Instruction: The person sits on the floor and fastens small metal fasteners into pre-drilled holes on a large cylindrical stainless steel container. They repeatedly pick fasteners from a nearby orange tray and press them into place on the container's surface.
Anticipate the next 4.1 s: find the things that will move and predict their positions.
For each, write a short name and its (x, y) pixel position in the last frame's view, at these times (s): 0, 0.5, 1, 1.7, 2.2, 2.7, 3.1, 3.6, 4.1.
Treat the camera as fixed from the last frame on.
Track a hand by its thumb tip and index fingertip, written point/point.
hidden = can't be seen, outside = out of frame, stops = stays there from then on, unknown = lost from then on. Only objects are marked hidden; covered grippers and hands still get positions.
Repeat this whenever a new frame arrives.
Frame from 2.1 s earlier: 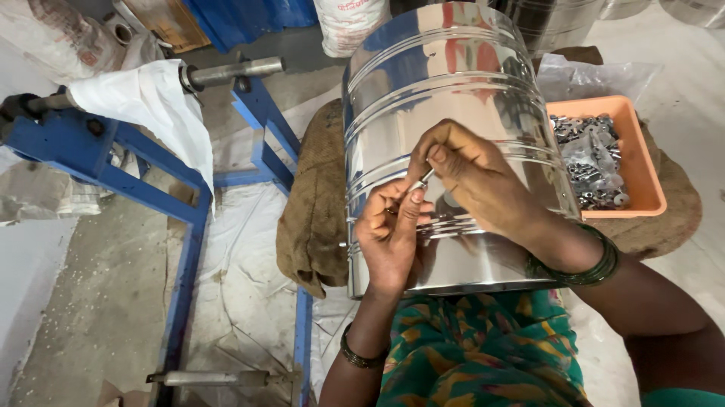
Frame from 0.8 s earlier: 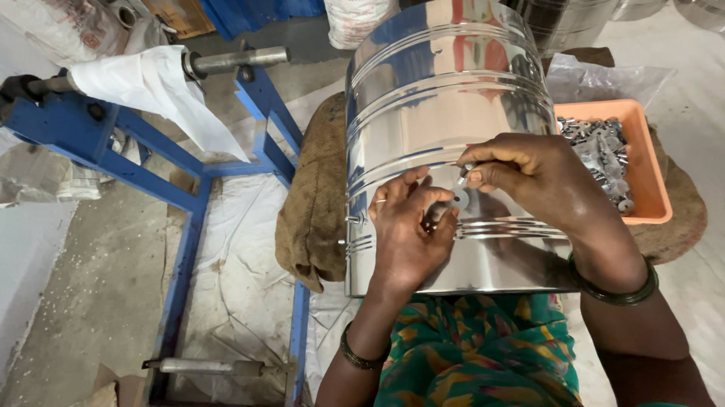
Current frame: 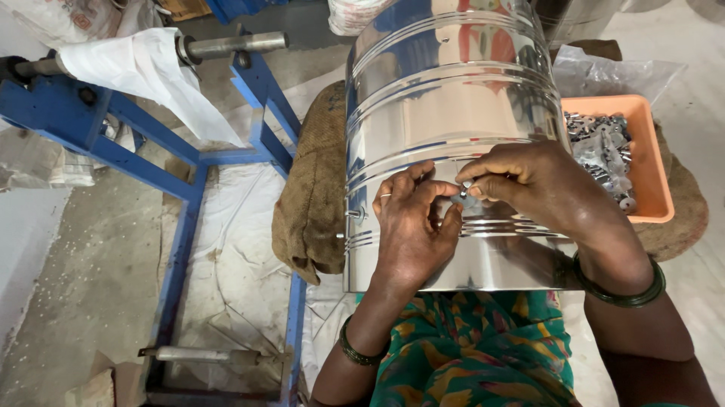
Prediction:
left hand: (457, 212)/(452, 191) (457, 211)/(452, 189) (452, 208)/(451, 182) (474, 196)/(459, 183) (471, 199)/(462, 187) (485, 201)/(476, 188) stops
right hand: (476, 188)/(463, 175) (474, 190)/(462, 176) (506, 277)/(487, 266) (478, 245)/(470, 230) (494, 235)/(475, 223) (500, 228)/(479, 216) (505, 226)/(481, 214) (510, 226)/(481, 213) (515, 224)/(483, 211)

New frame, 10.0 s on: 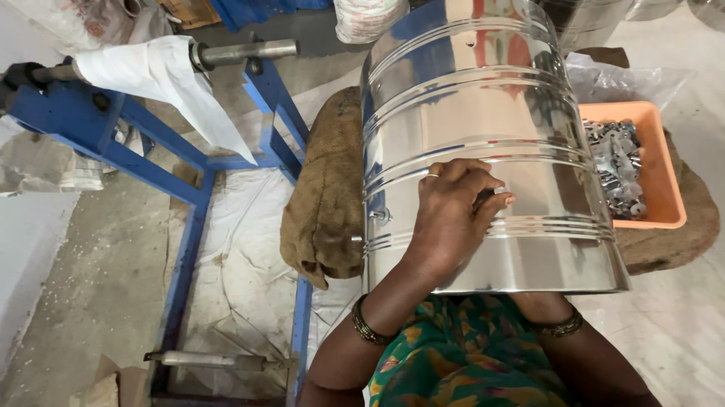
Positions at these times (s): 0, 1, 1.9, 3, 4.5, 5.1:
small metal bolt fastener: (500, 190) (499, 190) (501, 190) (499, 189) (394, 210) (394, 210)
left hand: (509, 200)/(499, 189) (506, 201)/(499, 186) (508, 200)/(499, 187) (505, 200)/(498, 187) (435, 272)/(470, 238) (380, 263)/(370, 236)
right hand: (530, 227)/(498, 212) (531, 226)/(493, 212) (529, 228)/(495, 214) (528, 230)/(497, 219) (557, 298)/(563, 301) (598, 277)/(597, 246)

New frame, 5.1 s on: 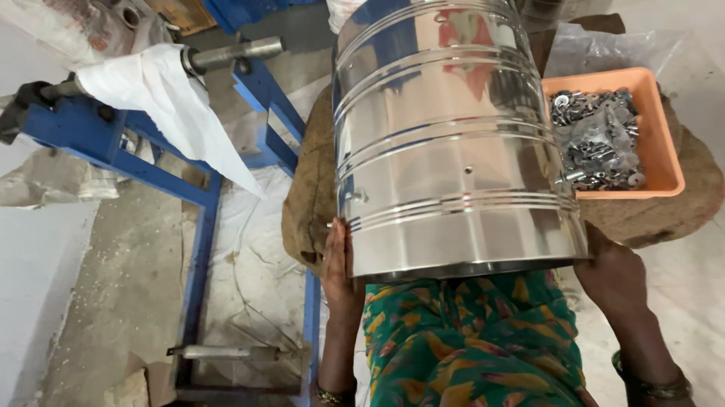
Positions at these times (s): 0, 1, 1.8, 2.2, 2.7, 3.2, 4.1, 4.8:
large stainless steel container: (449, 133) (481, 119) (490, 120) (484, 122) (487, 122) (486, 123) (489, 124) (492, 131)
left hand: (351, 247)/(339, 221) (472, 209)/(459, 171) (452, 212)/(448, 185) (447, 214)/(442, 188) (449, 214)/(446, 188) (449, 212)/(448, 186) (449, 211)/(449, 184) (455, 214)/(452, 188)
right hand: (579, 253)/(579, 222) (591, 261)/(584, 225) (594, 158)/(599, 144) (594, 155)/(599, 145) (593, 159)/(599, 153) (579, 168)/(592, 156) (623, 181)/(631, 180) (621, 187)/(624, 188)

